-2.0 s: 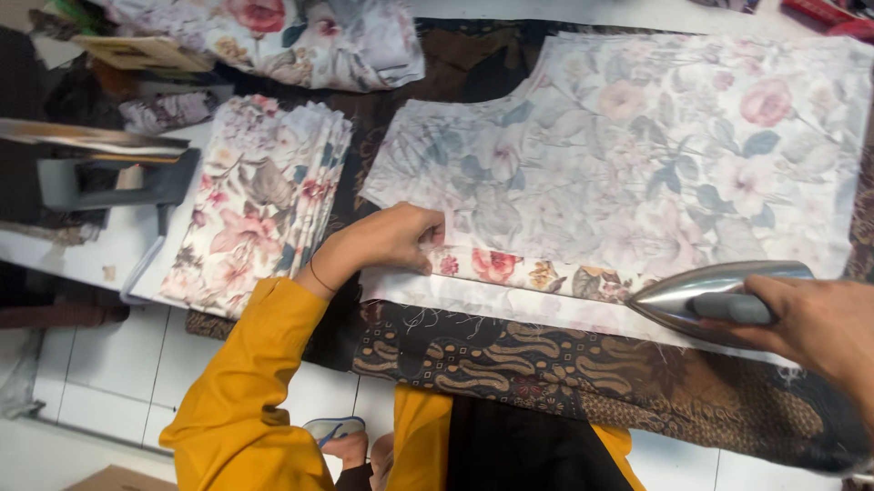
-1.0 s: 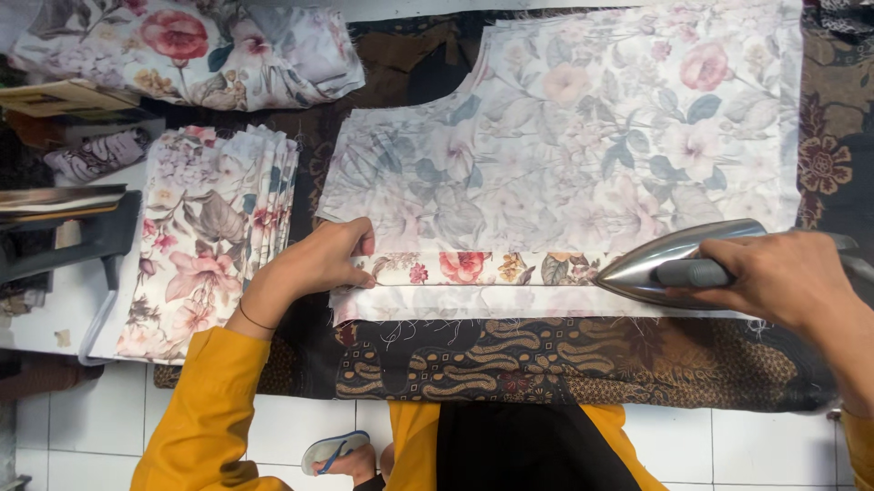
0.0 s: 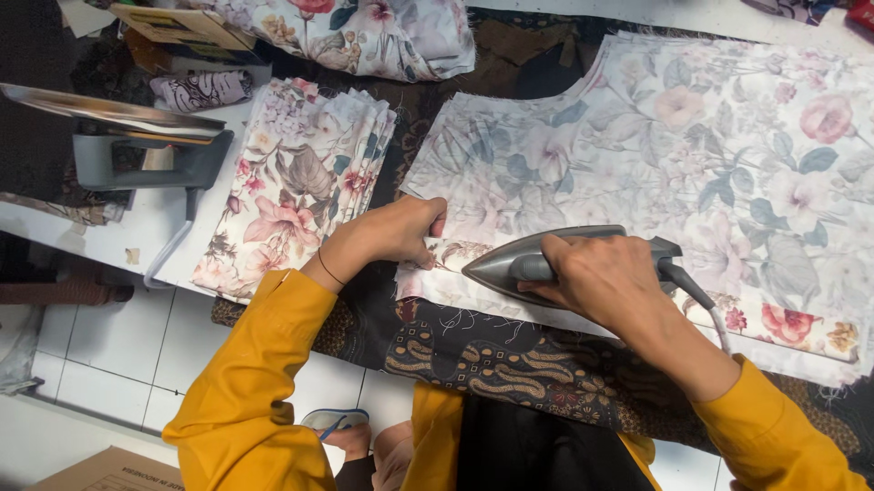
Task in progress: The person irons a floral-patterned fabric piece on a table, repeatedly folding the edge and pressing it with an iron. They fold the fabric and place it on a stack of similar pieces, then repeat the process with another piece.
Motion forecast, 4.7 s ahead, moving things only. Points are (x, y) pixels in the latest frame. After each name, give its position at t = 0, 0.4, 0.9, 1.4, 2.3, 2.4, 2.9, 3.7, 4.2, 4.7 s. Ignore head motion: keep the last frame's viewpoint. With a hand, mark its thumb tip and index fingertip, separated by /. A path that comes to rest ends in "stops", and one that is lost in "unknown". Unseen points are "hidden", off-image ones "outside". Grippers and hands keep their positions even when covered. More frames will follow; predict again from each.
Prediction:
grey clothes iron: (560, 266) (518, 260) (579, 268) (743, 314) outside outside outside stops
floral fabric piece: (649, 198) (647, 206) (661, 201) (670, 192) (642, 192) (649, 188) (736, 205) (769, 220) (762, 221) (798, 219)
left hand: (426, 265)/(430, 229) (402, 227)/(409, 212) (426, 278)/(446, 249) (455, 273)/(455, 246) (433, 260)/(445, 248) (436, 258)/(446, 244) (626, 208)/(639, 189) (682, 322)/(711, 309) (657, 323)/(678, 313) (708, 278)/(731, 268)
right hand: (525, 286)/(561, 257) (477, 283)/(511, 254) (552, 292)/(585, 269) (736, 335)/(768, 309) outside outside outside outside outside (806, 348)/(843, 323)

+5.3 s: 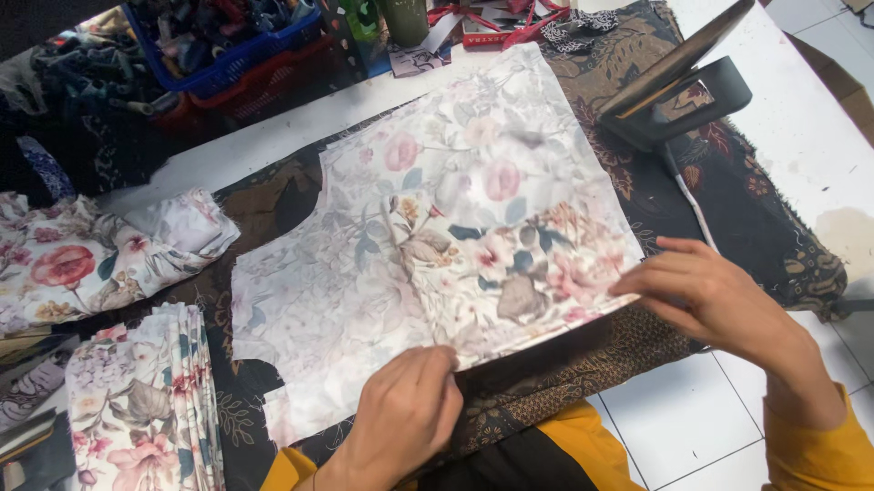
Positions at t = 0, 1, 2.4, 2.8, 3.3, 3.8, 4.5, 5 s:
floral fabric piece: (516, 280) (495, 236) (85, 473) (119, 416) stops
floral fabric piece: (376, 239) (376, 239) (376, 239) (328, 241) (381, 219) (391, 223) (434, 218) (441, 209)
left hand: (449, 379)/(449, 361) (414, 241)/(399, 224) outside (307, 404)/(309, 383) (311, 383)/(310, 374) (308, 385)/(311, 379) (346, 364)/(326, 335) (492, 269)/(499, 240)
right hand: (633, 307)/(614, 285) (527, 190)/(530, 159) (141, 342)/(98, 321) (411, 291)/(402, 277) (462, 314)/(450, 299) (473, 310)/(461, 298) (590, 218)/(594, 211) (592, 219)/(597, 214)

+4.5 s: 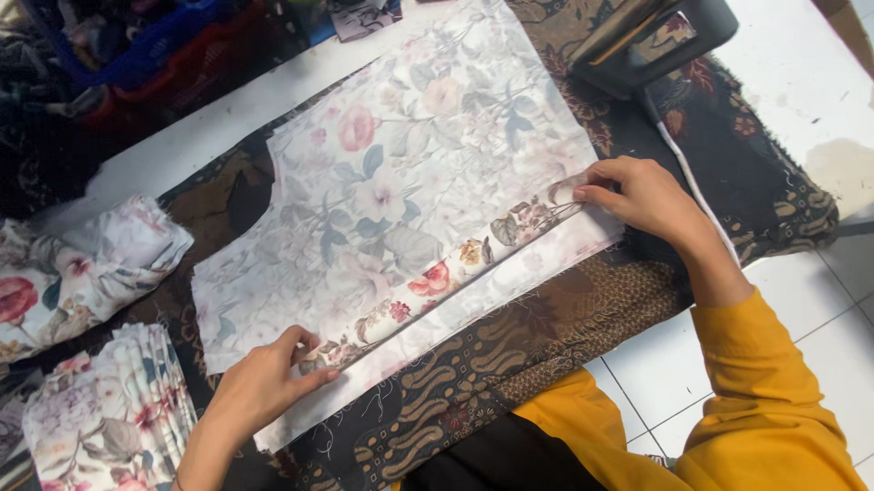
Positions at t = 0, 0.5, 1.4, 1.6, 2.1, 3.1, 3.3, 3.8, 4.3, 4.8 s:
left hand: (332, 374)/(308, 344) (478, 258)/(483, 228) (575, 295)/(559, 229) (554, 282)/(545, 235) (431, 311)/(408, 288) (272, 413)/(261, 384) (266, 418)/(254, 388) (267, 415)/(248, 394) (270, 387)/(334, 333) (339, 388)/(367, 345)
right hand: (579, 195)/(584, 185) (582, 196)/(587, 189) (566, 242)/(561, 207) (553, 262)/(550, 216) (541, 282)/(540, 224) (542, 289)/(543, 243) (545, 286)/(548, 242) (537, 292)/(536, 244) stops

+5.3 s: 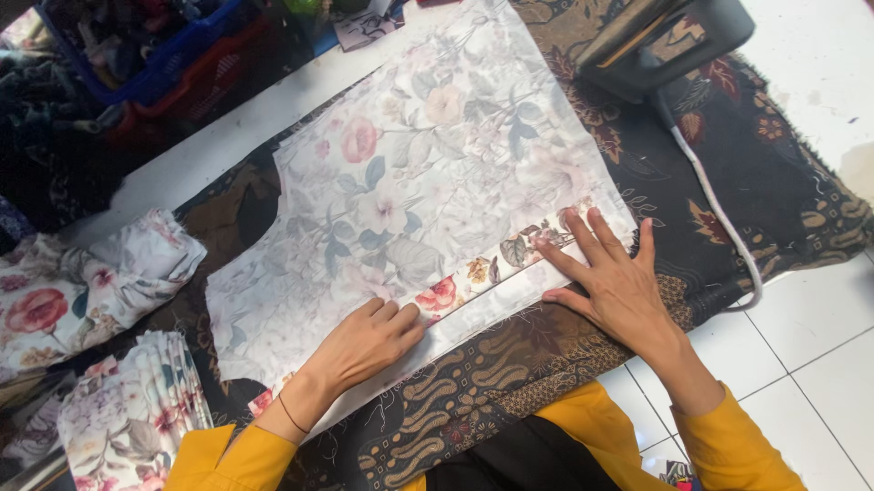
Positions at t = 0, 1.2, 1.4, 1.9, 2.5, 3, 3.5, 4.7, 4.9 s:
grey clothes iron: (658, 38) (658, 38) (658, 38) (668, 43) (634, 205) (550, 224) (539, 234) (540, 231) (532, 237)
floral fabric piece: (417, 218) (420, 217) (413, 222) (414, 209) (410, 213) (401, 220) (385, 232) stops
left hand: (405, 336)/(416, 318) (497, 271)/(562, 239) (504, 274)/(565, 240) (509, 267)/(566, 234) (451, 292)/(464, 261) (435, 314)/(409, 288) (352, 379)/(345, 337) (268, 425)/(256, 393) (271, 419)/(259, 388)
right hand: (544, 301)/(537, 245) (585, 293)/(592, 225) (612, 248)/(626, 185) (677, 71)/(708, 60) (612, 241)/(636, 205) (532, 265)/(541, 230) (530, 270)/(530, 235) (536, 264)/(539, 231) (523, 267)/(525, 234)

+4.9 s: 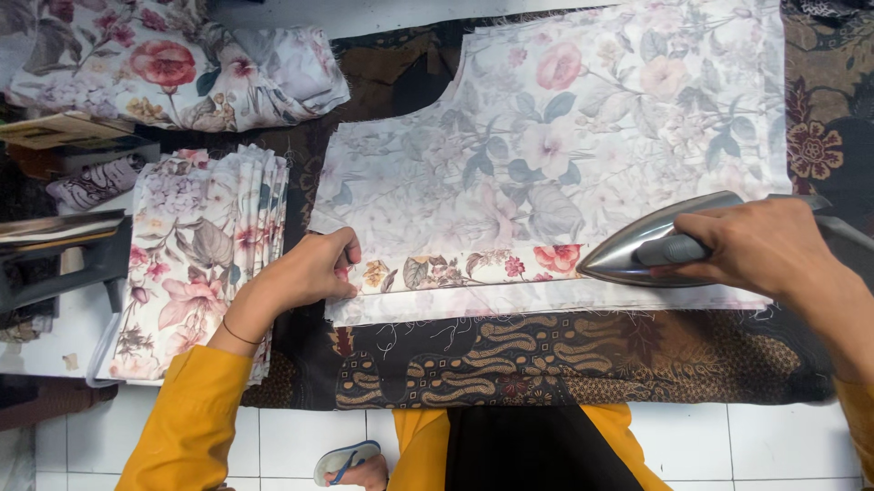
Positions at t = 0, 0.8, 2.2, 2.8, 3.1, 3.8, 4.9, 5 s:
grey clothes iron: (676, 245) (503, 250) (534, 258) (643, 245) (750, 244) (803, 250) outside outside
floral fabric piece: (553, 166) (542, 167) (568, 170) (560, 178) (558, 170) (555, 171) (649, 187) (674, 178)
left hand: (353, 293)/(351, 258) (352, 297)/(350, 262) (384, 286)/(363, 282) (387, 292)/(359, 287) (382, 294)/(358, 287) (368, 302)/(362, 288) (581, 190)/(616, 164) (676, 206)/(704, 192)
right hand: (675, 272)/(695, 241) (481, 281)/(504, 246) (508, 284)/(530, 253) (628, 254)/(632, 242) (704, 267)/(732, 244) (758, 263)/(800, 239) (798, 252)/(850, 192) (728, 250)/(761, 180)

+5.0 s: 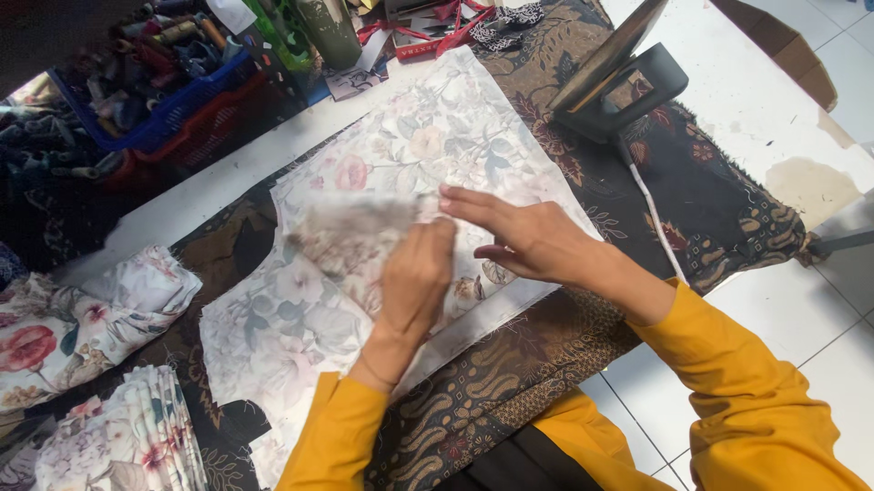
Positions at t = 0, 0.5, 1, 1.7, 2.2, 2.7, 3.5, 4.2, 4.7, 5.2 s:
floral fabric piece: (423, 225) (438, 202) (441, 214) (439, 209) (461, 307) (450, 263) (389, 226) outside outside outside
left hand: (440, 241)/(445, 224) (434, 313)/(439, 285) (434, 334)/(440, 315) (401, 304)/(409, 277) (408, 418)/(410, 399) (345, 265)/(342, 258) (308, 332)/(279, 319) outside outside outside
right hand: (486, 250)/(458, 202) (536, 207)/(522, 196) (553, 245)/(534, 227) (513, 258)/(500, 234) (592, 298)/(578, 281) (486, 189)/(485, 180) (438, 150)/(443, 146) outside outside outside

